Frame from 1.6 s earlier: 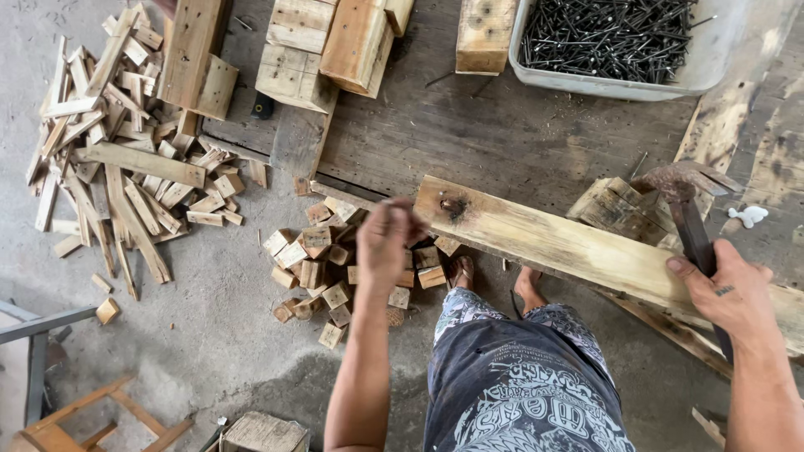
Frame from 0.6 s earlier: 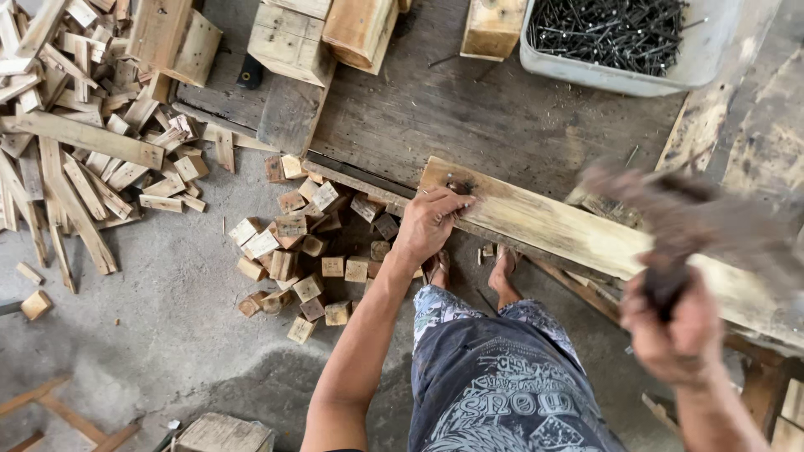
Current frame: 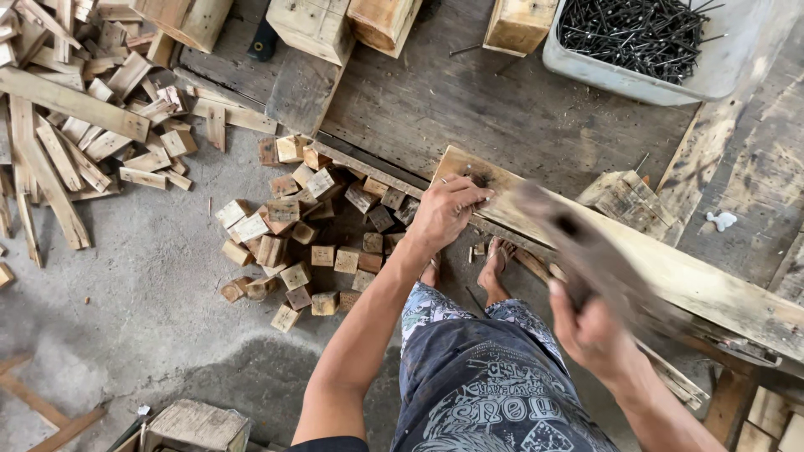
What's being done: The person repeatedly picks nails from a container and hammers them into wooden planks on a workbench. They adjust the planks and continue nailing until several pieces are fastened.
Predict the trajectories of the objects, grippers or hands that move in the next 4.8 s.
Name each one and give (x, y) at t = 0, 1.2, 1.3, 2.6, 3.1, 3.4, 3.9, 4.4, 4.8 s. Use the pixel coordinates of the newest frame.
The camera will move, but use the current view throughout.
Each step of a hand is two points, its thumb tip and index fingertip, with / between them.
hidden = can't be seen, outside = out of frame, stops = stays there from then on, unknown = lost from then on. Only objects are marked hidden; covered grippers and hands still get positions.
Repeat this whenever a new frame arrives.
claw hammer: (590, 270) (635, 268) (707, 276) (602, 231) (707, 292) (765, 339) (797, 337) (725, 320) (758, 268)
long pale plank with a dark knot: (628, 264) (617, 245) (617, 247) (630, 246) (618, 242) (624, 240) (625, 240) (622, 242) (617, 235)
left hand: (469, 207)/(488, 193) (451, 196)/(479, 156) (452, 193)/(479, 153) (459, 198)/(486, 146) (461, 195)/(489, 146) (459, 185)/(488, 140) (454, 190)/(486, 144) (455, 186)/(486, 145) (465, 184)/(490, 145)
right hand: (549, 278)/(560, 251) (604, 312)/(612, 299) (632, 310)/(640, 297) (569, 259)/(591, 268) (577, 281)/(587, 272) (726, 327)/(734, 308) (627, 293)/(631, 277) (702, 325)/(726, 305) (650, 293)/(670, 278)

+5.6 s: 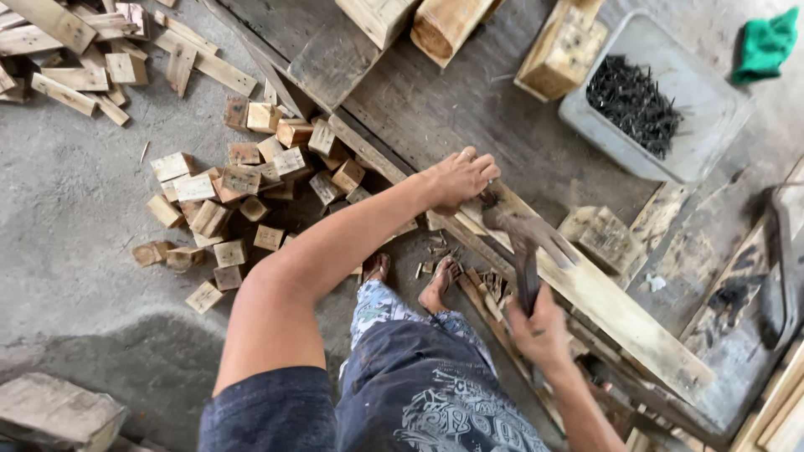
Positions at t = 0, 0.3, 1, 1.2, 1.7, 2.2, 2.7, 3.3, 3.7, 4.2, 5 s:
claw hammer: (526, 270) (668, 357) (527, 269) (687, 338) (696, 371) (526, 271) (571, 284) (479, 309) (492, 278) (563, 220) (752, 331)
long pale plank with a dark knot: (584, 286) (582, 282) (588, 289) (586, 282) (586, 286) (583, 284) (578, 275) (583, 260) (589, 261) (599, 259) (599, 270)
left hand: (470, 183)/(504, 163) (445, 206)/(488, 172) (454, 203)/(498, 174) (453, 209)/(497, 172) (451, 207)/(491, 175) (444, 215)/(484, 140) (446, 215)/(481, 157) (447, 214)/(476, 155) (448, 202)/(478, 152) (445, 195)/(481, 146) (455, 206)/(493, 166)
right hand: (509, 292)/(522, 288) (561, 318)/(575, 304) (512, 296)/(525, 292) (553, 309)/(565, 305) (586, 314)/(588, 318) (502, 295)/(512, 297) (557, 287)/(563, 286) (518, 277)/(523, 277) (522, 286)/(532, 273) (562, 245)/(574, 215) (645, 302)/(662, 300)

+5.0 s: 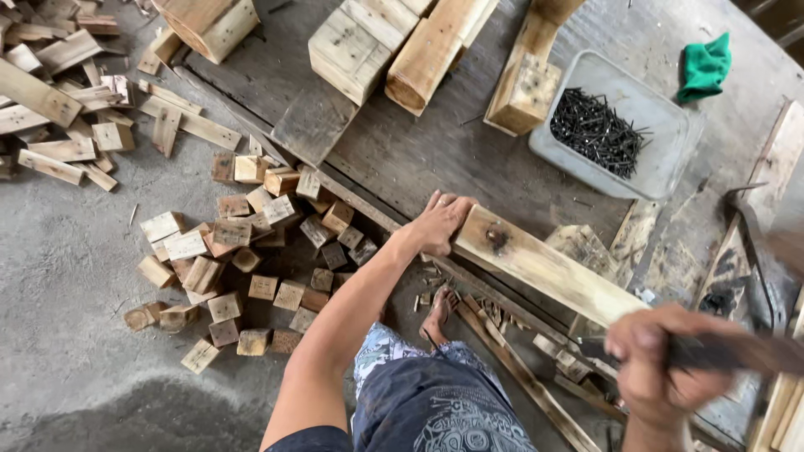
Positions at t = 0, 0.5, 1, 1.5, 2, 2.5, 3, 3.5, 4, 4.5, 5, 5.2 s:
claw hammer: (735, 353) (634, 277) (590, 266) (509, 362) (490, 373) (600, 303) (567, 278) (555, 289) (527, 300) (562, 277) (539, 358) (528, 391)
long pale plank with a dark knot: (590, 295) (586, 299) (588, 313) (582, 309) (585, 298) (599, 299) (615, 314) (616, 324) (619, 322) (644, 313) (644, 299) (641, 295)
left hand: (445, 245)/(477, 204) (430, 247)/(465, 205) (438, 250)/(474, 207) (459, 266)/(477, 209) (461, 270)/(482, 211) (461, 261)/(482, 210) (468, 267)/(490, 216) (472, 269)/(498, 222) (473, 284)/(497, 227) (482, 271)/(509, 224) (505, 281)/(511, 210) (503, 274)/(513, 223)
right hand: (635, 330)/(650, 328) (581, 313)/(582, 320) (552, 300)/(562, 300) (525, 374)/(539, 356) (509, 332)/(524, 329) (586, 340)/(570, 327) (545, 308)/(547, 310) (529, 309)/(541, 312) (554, 336)/(560, 312) (593, 304)/(589, 296) (571, 372)/(574, 357) (570, 358)/(565, 355)

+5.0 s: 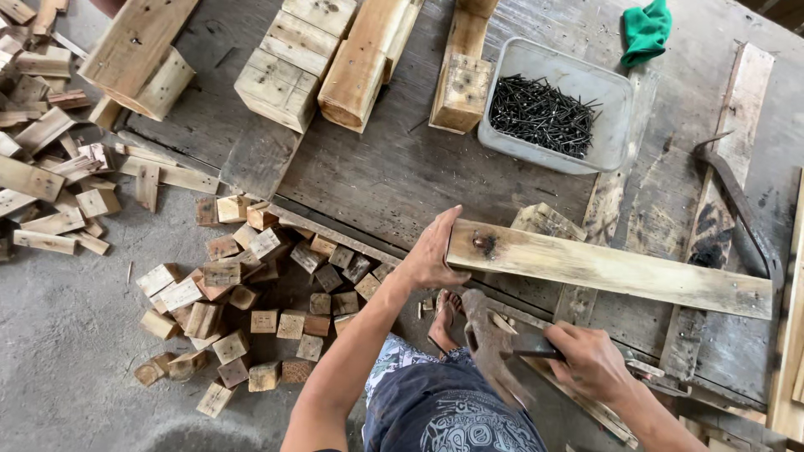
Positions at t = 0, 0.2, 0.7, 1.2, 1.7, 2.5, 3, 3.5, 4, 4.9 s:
claw hammer: (518, 349) (506, 385) (593, 305) (664, 232) (640, 274) (632, 136) (560, 118) (510, 170) (511, 154) (719, 140)
long pale plank with a dark knot: (605, 270) (603, 267) (579, 245) (559, 248) (548, 277) (551, 241) (551, 240) (541, 255) (546, 253) (549, 262)
left hand: (468, 275)/(458, 203) (466, 268)/(465, 215) (431, 267)/(436, 210) (462, 275)/(458, 272) (506, 245)/(503, 237) (516, 211)/(493, 199) (520, 215)/(497, 200) (512, 225)/(505, 210) (518, 225)/(509, 212) (518, 237)/(495, 225)
right hand: (552, 358)/(551, 341) (545, 344)/(537, 341) (609, 324)/(627, 313) (654, 256)/(663, 250) (621, 283)/(630, 279) (612, 194)/(612, 164) (562, 163)/(578, 144) (525, 202)/(528, 188) (523, 187)/(524, 167) (733, 160)/(760, 126)

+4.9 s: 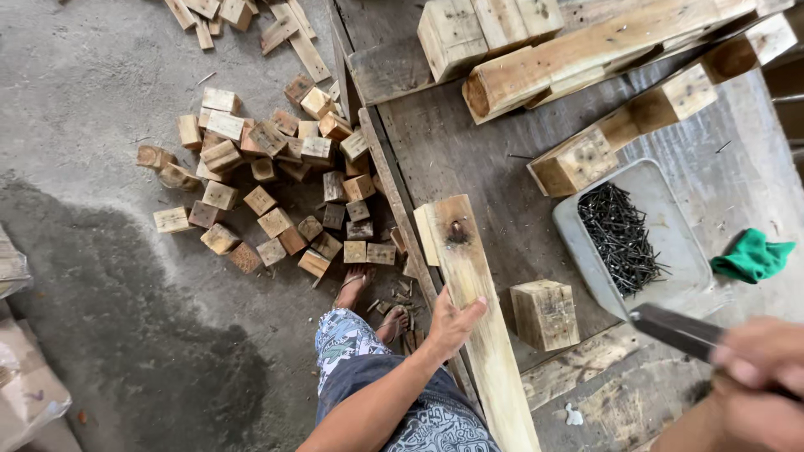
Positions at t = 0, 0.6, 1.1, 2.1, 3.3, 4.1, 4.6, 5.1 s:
claw hammer: (710, 343) (554, 240) (646, 192) (699, 306) (525, 268) (602, 244) (699, 317) (606, 360)
long pale plank with a dark knot: (490, 339) (486, 335) (486, 336) (492, 342) (499, 349) (492, 317) (493, 323) (493, 332)
left hand: (485, 296)/(477, 274) (484, 289)/(479, 264) (484, 293)/(469, 259) (491, 292)/(478, 271) (492, 298)/(483, 277) (474, 270)/(465, 258) (478, 273)/(468, 258) (474, 278)/(468, 263)
right hand: (707, 368)/(752, 359) (529, 267)/(538, 263) (581, 278)/(619, 247) (575, 283)/(586, 273) (547, 290)/(558, 275) (550, 256)/(556, 256) (577, 272)/(589, 255) (582, 382)/(591, 387)

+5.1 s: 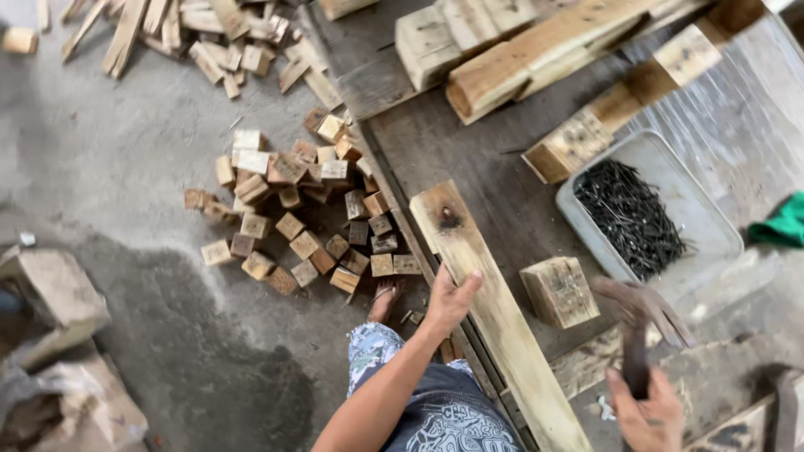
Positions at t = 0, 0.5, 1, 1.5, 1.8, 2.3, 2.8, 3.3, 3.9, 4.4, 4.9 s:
claw hammer: (636, 345) (639, 429) (619, 418) (619, 418) (619, 418) (619, 418) (619, 418) (619, 418) (619, 418) (619, 418) hidden
long pale plank with a dark knot: (502, 324) (505, 371) (488, 372) (488, 398) (486, 394) (482, 394) (479, 391) (474, 390) (479, 394) (474, 374) (477, 369)
weathered wooden block: (559, 291) (559, 291) (506, 330) (493, 360) (491, 353) hidden hidden hidden hidden hidden hidden
left hand: (478, 272)/(472, 258) (440, 278)/(436, 264) (511, 332)/(518, 317) (498, 382)/(486, 347) (502, 384)/(481, 339) (493, 382)/(470, 342) (486, 374)/(465, 343) (421, 353)/(478, 338) (435, 374)/(487, 350) (442, 371)/(491, 344) (420, 353)/(480, 330)
right hand: (609, 370)/(620, 375) outside/(667, 450) outside outside outside (461, 432)/(515, 413) (459, 427)/(515, 409) (456, 423)/(509, 407) (460, 439)/(517, 410) (518, 405)/(540, 405) outside

